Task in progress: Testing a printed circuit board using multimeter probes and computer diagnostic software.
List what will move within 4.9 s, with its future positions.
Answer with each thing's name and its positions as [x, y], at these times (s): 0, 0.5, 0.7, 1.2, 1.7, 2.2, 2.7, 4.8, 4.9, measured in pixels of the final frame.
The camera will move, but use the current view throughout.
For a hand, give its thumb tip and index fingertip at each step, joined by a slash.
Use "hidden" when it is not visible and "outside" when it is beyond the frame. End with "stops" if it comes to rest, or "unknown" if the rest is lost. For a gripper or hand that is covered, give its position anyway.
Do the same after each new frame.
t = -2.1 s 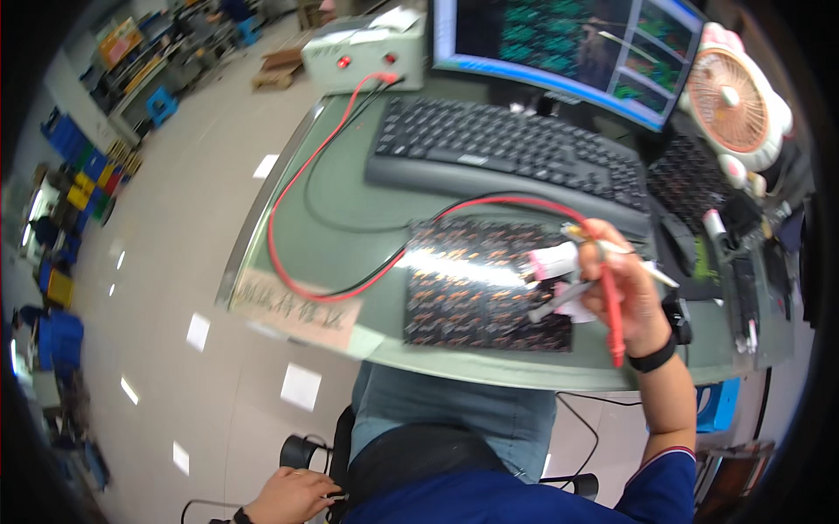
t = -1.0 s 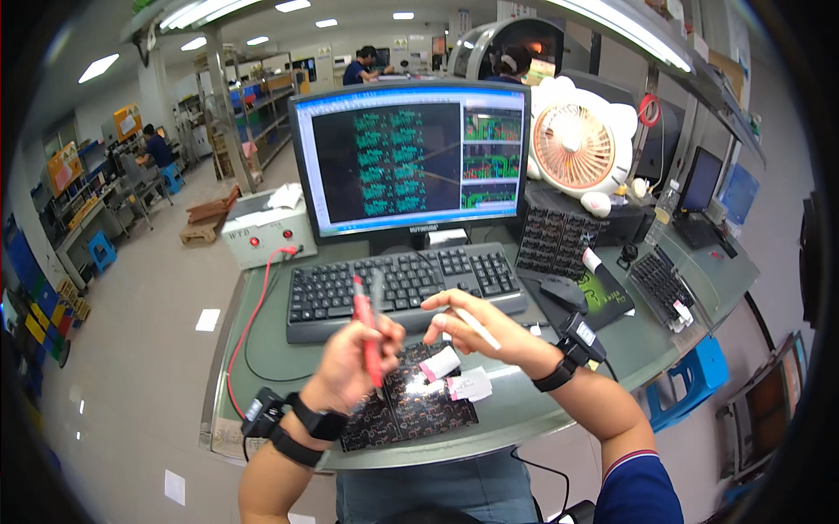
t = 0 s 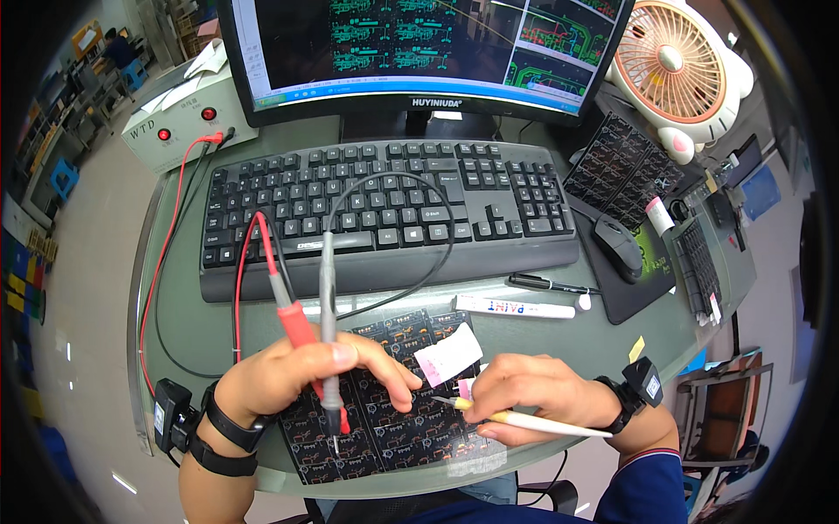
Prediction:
red test probe: [309, 354] [333, 379] [338, 379] [341, 378] [342, 378] stops
grey test probe: [329, 334] [357, 348] [359, 347] [361, 349] stops
white craft knife with yellow grip: [527, 421] [527, 434] [525, 437] [524, 437] [522, 437] [512, 452] stops
left hand: [350, 347]/[401, 397] [386, 381]/[397, 420] [381, 382]/[400, 423] [385, 378]/[401, 419] [386, 380]/[402, 420] [394, 379]/[400, 419] stops
right hand: [485, 431]/[470, 415] [464, 434]/[478, 418] [461, 431]/[481, 417] [458, 428]/[479, 415] stops

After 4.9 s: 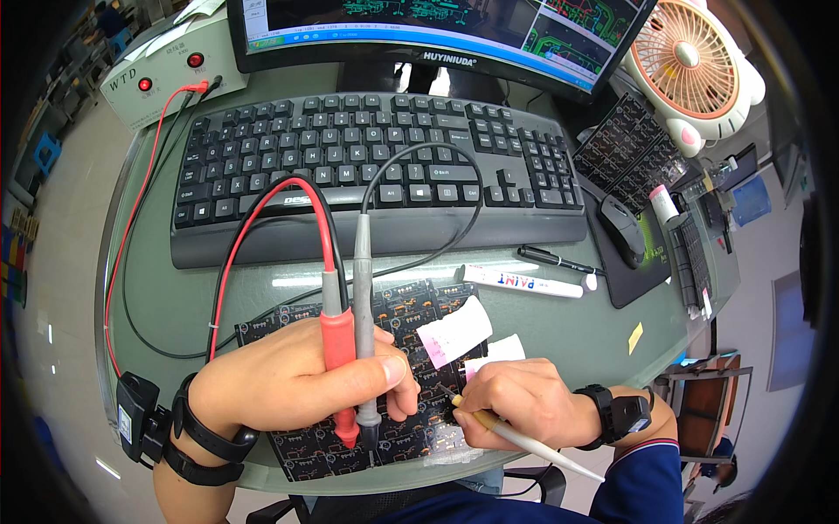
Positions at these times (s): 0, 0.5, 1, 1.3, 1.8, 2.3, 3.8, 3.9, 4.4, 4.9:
red test probe: [340, 364] [340, 362] [339, 363] [337, 356] [339, 349] [209, 232] hidden hidden [160, 219] [175, 219]
grey test probe: [364, 327] [365, 326] [364, 326] [361, 316] [359, 313] [212, 207] hidden hidden [156, 195] [161, 196]
white craft knife with yellow grip: [526, 441] [526, 440] [525, 440] [581, 388] [559, 280] [501, 355] hidden [566, 307] [706, 207] [658, 180]
black circuit board panel with paper tags: [374, 380] [374, 378] [373, 378] [384, 378] [390, 413] [378, 403] hidden [584, 439] [679, 176] [636, 158]
black circuit board panel with paper tags: [629, 152] [629, 152] [629, 152] [629, 152] [629, 152] [629, 152] [629, 152] [629, 152] [620, 153] [611, 154]
left hand: [405, 364]/[395, 409] [395, 365]/[404, 408] [390, 370]/[401, 409] [393, 355]/[402, 401] [385, 337]/[398, 387] [218, 169]/[265, 236] unknown
right hand: [457, 411]/[481, 405] [458, 410]/[479, 404] [457, 410]/[476, 404] [508, 347]/[522, 328] [547, 225]/[549, 219] [452, 346]/[459, 297] [386, 283]/[390, 238] [538, 324]/[533, 268] [706, 174]/[707, 171] [658, 160]/[662, 155]

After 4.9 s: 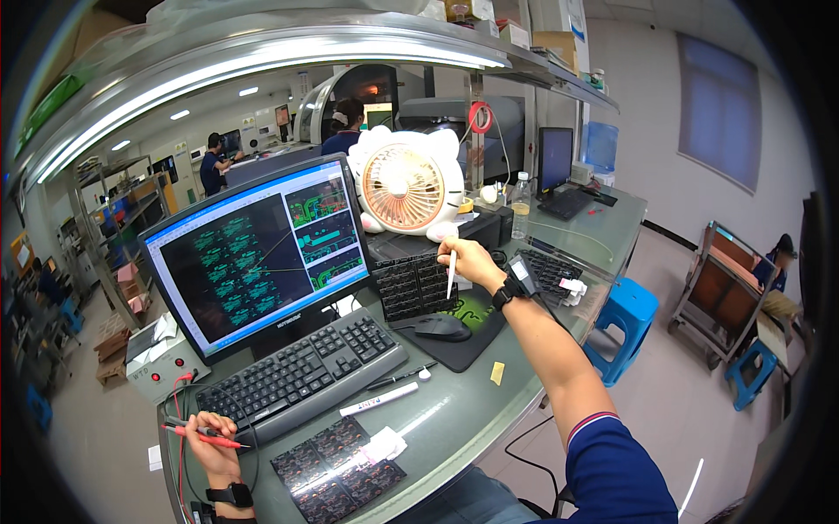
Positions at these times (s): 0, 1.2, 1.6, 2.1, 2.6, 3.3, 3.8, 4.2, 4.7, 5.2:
red test probe: [210, 438] [209, 442] [207, 447] [267, 446] [303, 455] [311, 457] [311, 457] [310, 456] [306, 453] [268, 440]
grey test probe: [199, 428] [199, 430] [208, 438] [249, 431] [286, 444] [295, 445] [296, 444] [295, 444] [284, 435] [250, 424]
white craft knife with yellow grip: [451, 271] hidden [528, 283] [468, 306] [412, 367] [388, 349] [389, 328] [392, 353] [411, 353] [379, 430]
black circuit board panel with paper tags: [413, 284] [531, 255] [520, 270] [540, 277] stops
black circuit board panel with paper tags: [410, 290] [528, 261] hidden hidden hidden hidden hidden hidden hidden hidden
left hand: [188, 413]/[210, 427] [194, 415]/[215, 428] [188, 420]/[207, 437] [269, 426]/[286, 435] [319, 450]/[329, 444] [327, 456]/[336, 450] [328, 454]/[337, 449] [326, 452]/[336, 447] [325, 447]/[327, 448] [263, 422]/[277, 428]
right hand: [440, 262]/[442, 255] [568, 241]/[568, 240] [518, 282]/[526, 265] [448, 300]/[448, 277] [379, 349]/[378, 345] [365, 330]/[364, 328] [371, 311]/[376, 312] [366, 337]/[366, 336] [393, 337]/[389, 324] [360, 445]/[342, 417]

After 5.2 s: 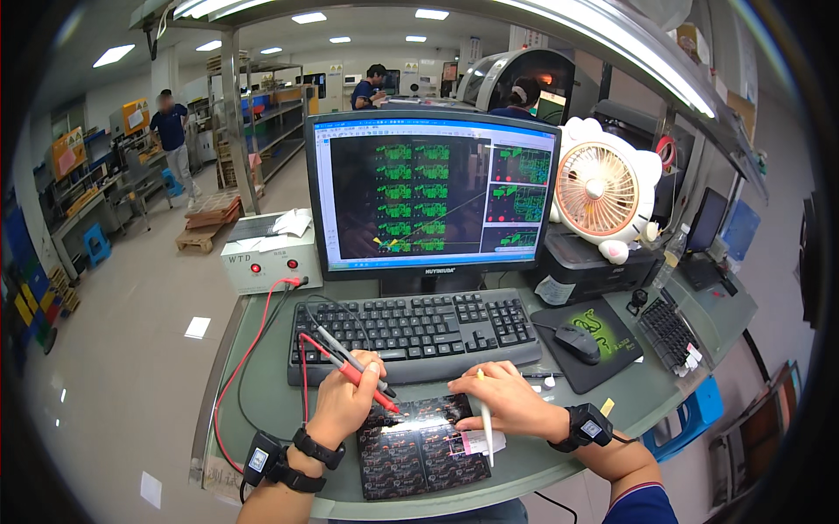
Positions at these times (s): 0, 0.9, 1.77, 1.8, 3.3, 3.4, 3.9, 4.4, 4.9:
red test probe: [363, 384] [372, 407] [370, 409] [369, 407] [366, 395] [360, 392] [358, 386] [284, 364] [376, 417]
grey test probe: [351, 360] [364, 373] [365, 377] [365, 376] [359, 365] [353, 362] [345, 357] [272, 351] [365, 389]
white craft knife with yellow grip: [486, 419] [477, 408] [492, 422] [492, 423] [471, 463] [472, 463] [474, 463] [515, 443] [543, 402]
black circuit board panel with paper tags: [421, 447] [422, 449] [423, 445] [423, 445] [411, 436] [412, 437] [410, 438] [419, 405] [438, 353]
left hand: [370, 365]/[378, 376] [387, 387]/[408, 403] [388, 387]/[403, 409] [387, 386]/[402, 409] [381, 374]/[395, 394] [373, 366]/[388, 388] [365, 360]/[376, 376] [262, 332]/[293, 351] [370, 384]/[409, 409]
right hand: [458, 427]/[455, 391] [454, 417]/[454, 390] [469, 446]/[458, 403] [470, 449]/[458, 404] [455, 477]/[440, 449] [457, 478]/[440, 451] [459, 480]/[444, 451] [489, 416]/[476, 403] [501, 371]/[484, 364]

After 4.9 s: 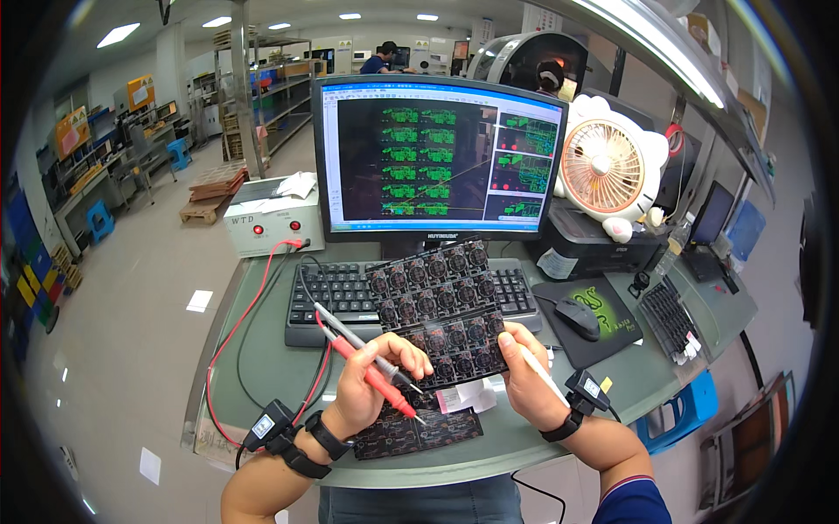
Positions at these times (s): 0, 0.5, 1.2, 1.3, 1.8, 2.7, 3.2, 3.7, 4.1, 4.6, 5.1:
red test probe: [372, 376] [358, 353] [387, 376] [386, 375] [378, 364] [377, 380] [378, 383] [383, 390] [387, 394] [389, 406] [390, 404]
grey test probe: [363, 346] [344, 328] [386, 331] [420, 297] [496, 372] [483, 383] stops
white craft knife with yellow grip: [541, 373] [568, 371] [450, 370] [457, 361] [520, 396] [509, 412] stops
black circuit board panel with paper tags: [438, 314] [433, 329] [434, 396] [428, 394] [427, 363] stops
left hand: [368, 341]/[406, 369] [357, 324]/[377, 357] [405, 362]/[400, 378] [404, 358]/[398, 383] [403, 353]/[394, 382] [413, 408]/[396, 393] [415, 412]/[396, 396] [415, 413]/[399, 398] [415, 419]/[403, 401] stops
right hand: [501, 338]/[484, 330] [537, 320]/[523, 326] [385, 353]/[389, 349] [411, 326]/[422, 329] [469, 386]/[479, 382] [462, 398]/[465, 391] stops

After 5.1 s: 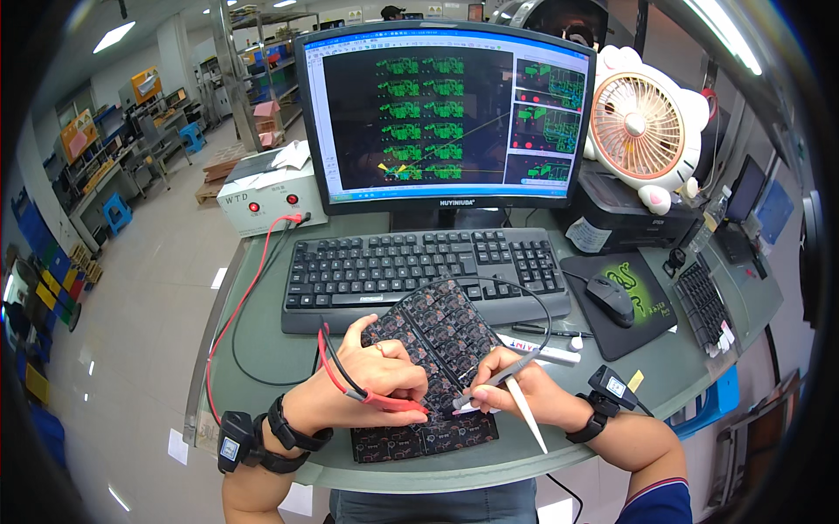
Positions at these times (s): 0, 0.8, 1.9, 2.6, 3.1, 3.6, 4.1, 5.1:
red test probe: [391, 402] [337, 345] [372, 376] [368, 380] [371, 381] [365, 374] [366, 369] [366, 379]
left hand: [423, 419]/[409, 404] [375, 370]/[365, 357] [406, 398]/[393, 382] [396, 397]/[385, 384] [394, 397]/[387, 385] [399, 393]/[387, 378] [402, 395]/[387, 379] [397, 399]/[386, 383]

